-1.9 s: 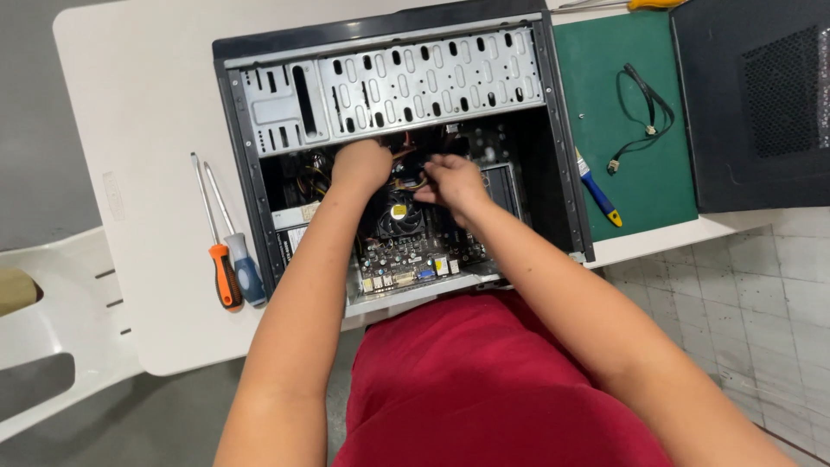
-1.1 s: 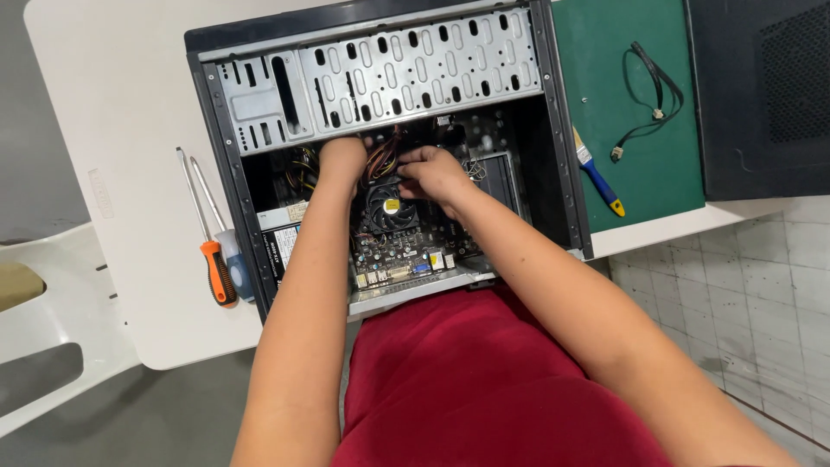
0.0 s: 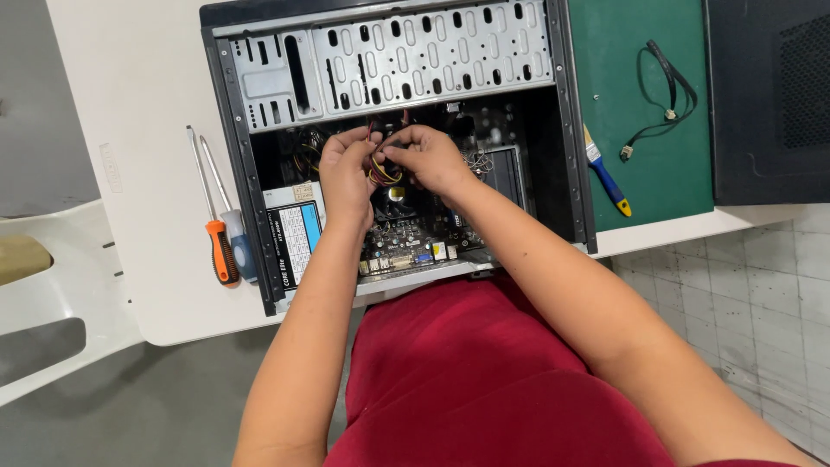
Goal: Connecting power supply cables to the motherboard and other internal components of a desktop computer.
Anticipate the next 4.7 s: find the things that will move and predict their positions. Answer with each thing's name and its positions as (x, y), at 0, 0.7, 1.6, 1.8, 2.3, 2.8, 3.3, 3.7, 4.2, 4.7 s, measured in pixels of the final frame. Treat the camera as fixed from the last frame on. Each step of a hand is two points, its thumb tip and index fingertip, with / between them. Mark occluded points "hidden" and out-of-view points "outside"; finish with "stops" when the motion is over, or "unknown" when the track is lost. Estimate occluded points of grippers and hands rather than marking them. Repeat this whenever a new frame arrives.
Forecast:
multicolored power cable bundle with black plug: (384, 163) (416, 155) (422, 153) (434, 158) (444, 166) (446, 161) stops
left hand: (370, 145)/(367, 133) (399, 170)/(399, 183) (413, 156)/(405, 178) (426, 142)/(421, 156) (443, 84)/(438, 99) (453, 86)/(446, 101) (481, 98)/(449, 127) (480, 103)/(445, 127) (472, 109)/(444, 124) (478, 115)/(450, 117)
right hand: (387, 150)/(386, 143) (464, 144)/(464, 141) (459, 160)/(455, 139) (460, 163)/(455, 140) (453, 157)/(457, 147) (456, 147)/(458, 143) (456, 145)/(461, 138) (457, 145)/(460, 142) (458, 143)/(463, 138) (456, 147)/(468, 127)

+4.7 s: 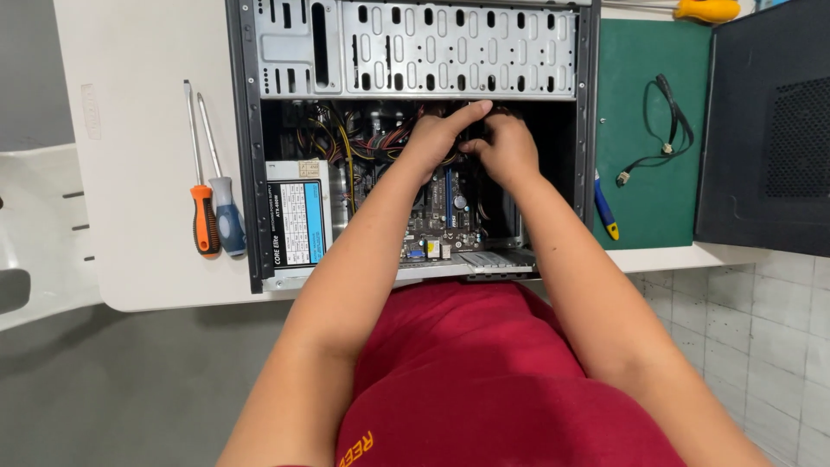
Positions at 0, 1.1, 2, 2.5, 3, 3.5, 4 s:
multicolored power cable bundle with black plug: (454, 149) (424, 145) (412, 123) (412, 127) (411, 145) (411, 126) (411, 126)
left hand: (498, 108)/(464, 109) (383, 97)/(384, 100) (304, 166)/(325, 150) (401, 132)/(394, 135) (407, 130)/(398, 133) (394, 115)/(392, 111) (393, 118)/(381, 109)
right hand: (463, 140)/(478, 122) (482, 145)/(483, 139) (427, 147)/(430, 133) (424, 150)/(421, 131) (421, 159)/(416, 145) (434, 142)/(424, 117) (420, 136)/(418, 126)

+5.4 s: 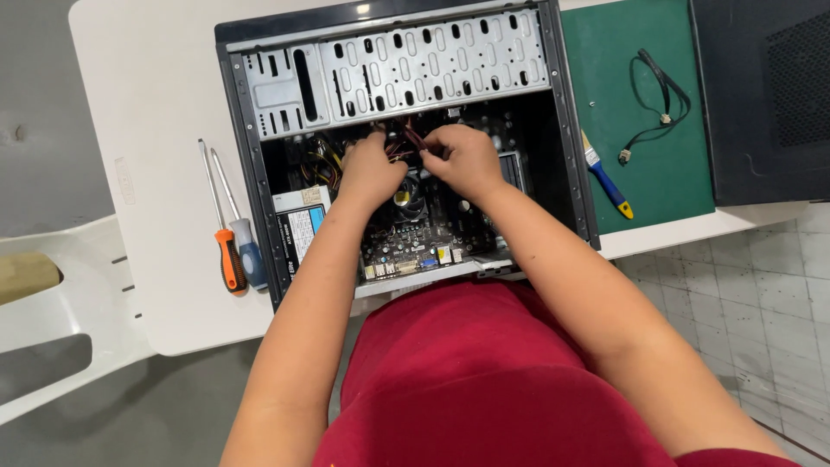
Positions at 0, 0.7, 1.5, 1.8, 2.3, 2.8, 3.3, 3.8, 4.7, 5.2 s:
multicolored power cable bundle with black plug: (410, 140) (397, 138) (405, 136) (403, 136) (407, 128) (400, 133) (420, 145) (418, 141) (388, 143) (398, 138)
left hand: (401, 163)/(385, 141) (375, 134)/(376, 142) (381, 143)/(376, 141) (374, 136)/(373, 145) (384, 122)/(380, 130) (372, 149)/(370, 150) (375, 142)/(372, 149) (381, 129)/(378, 142) (279, 175)/(288, 146) (372, 146)/(373, 147)
right hand: (421, 151)/(424, 143) (414, 163)/(412, 161) (420, 149)/(422, 145) (417, 151)/(417, 144) (413, 155)/(414, 137) (419, 164)/(415, 146) (484, 171)/(463, 169) (467, 179)/(459, 182) (432, 162)/(430, 150) (419, 167)/(423, 152)

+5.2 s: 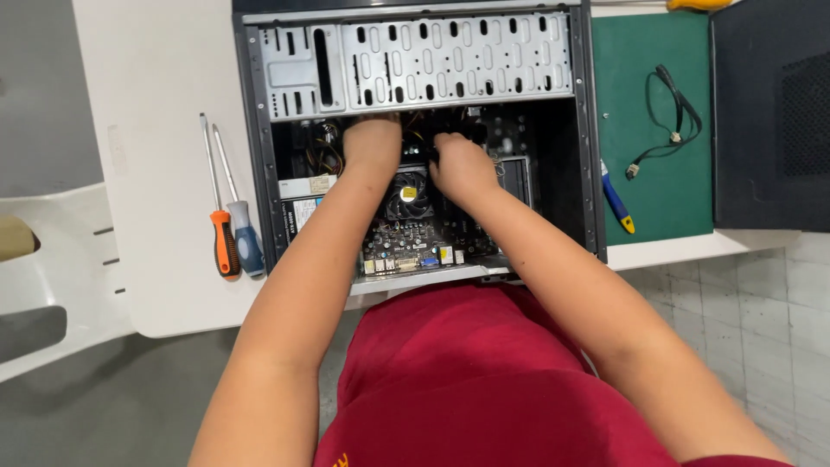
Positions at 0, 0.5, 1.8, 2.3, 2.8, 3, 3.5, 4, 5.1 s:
multicolored power cable bundle with black plug: (414, 131) (411, 133) (415, 128) (396, 139) stops
yellow and black SATA power cable: (323, 150) (323, 150) (323, 150) (323, 150) (323, 150) (323, 150) (323, 150) (336, 141) (342, 142)
left hand: (384, 136)/(385, 137) (391, 130)/(378, 141) (403, 140)/(390, 145) (207, 150)/(216, 114) (207, 177)/(212, 131) (230, 170)/(241, 121) (284, 163)/(291, 128) (352, 172)/(327, 167) (327, 145)/(319, 153)
right hand: (435, 163)/(439, 147) (440, 167)/(434, 156) (442, 158)/(435, 142) (389, 161)/(391, 164) (378, 174)/(381, 181) (354, 159)/(366, 151) (381, 184)/(386, 188) (369, 231)/(359, 208) (377, 236)/(361, 210)

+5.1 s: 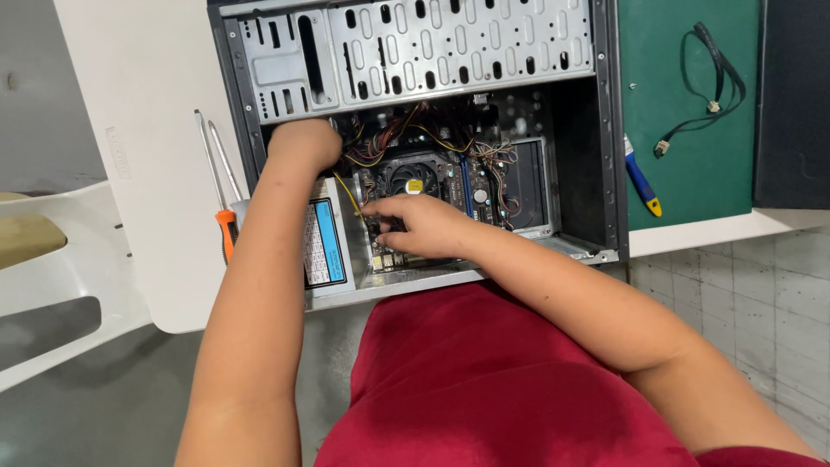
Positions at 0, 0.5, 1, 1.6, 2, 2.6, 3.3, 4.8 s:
yellow and black SATA power cable: (342, 135) (343, 142) (152, 112) (200, 148) (214, 156) stops
left hand: (326, 141)/(320, 148) (325, 158)/(324, 149) (46, 99)/(44, 81) (153, 153)/(186, 181) (373, 152)/(388, 142) (401, 131)/(389, 125) (403, 123)/(391, 117) (390, 148)/(378, 131)
right hand: (383, 237)/(365, 210) (386, 235)/(370, 209) (387, 234)/(372, 209) (408, 209)/(394, 204) (436, 183)/(433, 150) (429, 182)/(423, 160) (404, 159)/(403, 164) (421, 212)/(423, 209)

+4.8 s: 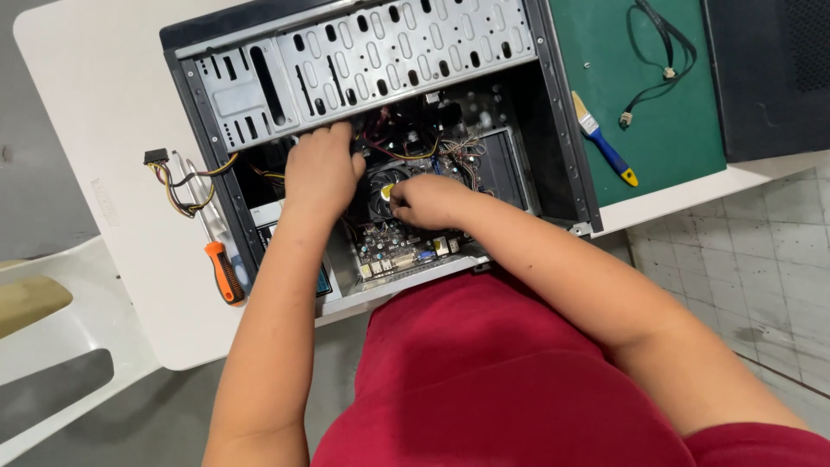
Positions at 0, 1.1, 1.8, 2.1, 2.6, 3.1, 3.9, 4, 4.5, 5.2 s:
multicolored power cable bundle with black plug: (381, 140) (386, 142) (434, 133) (431, 136) (434, 141) (432, 139) (432, 146) (431, 149) (426, 172) (399, 155)
left hand: (355, 157)/(342, 143) (362, 149)/(354, 134) (446, 97)/(447, 128) (443, 99)/(434, 114) (445, 97)/(435, 111) (445, 96)/(433, 107) (456, 87)/(427, 99) (455, 90)/(418, 103) (426, 126)/(420, 120) (355, 133)/(362, 129)
right hand: (396, 214)/(399, 211) (454, 159)/(458, 163) (441, 131)/(439, 139) (437, 128)/(435, 141) (439, 127)/(437, 140) (440, 131)/(439, 152) (443, 172)/(450, 179) (430, 158)/(442, 171) (447, 163)/(461, 181) (443, 156)/(444, 138)

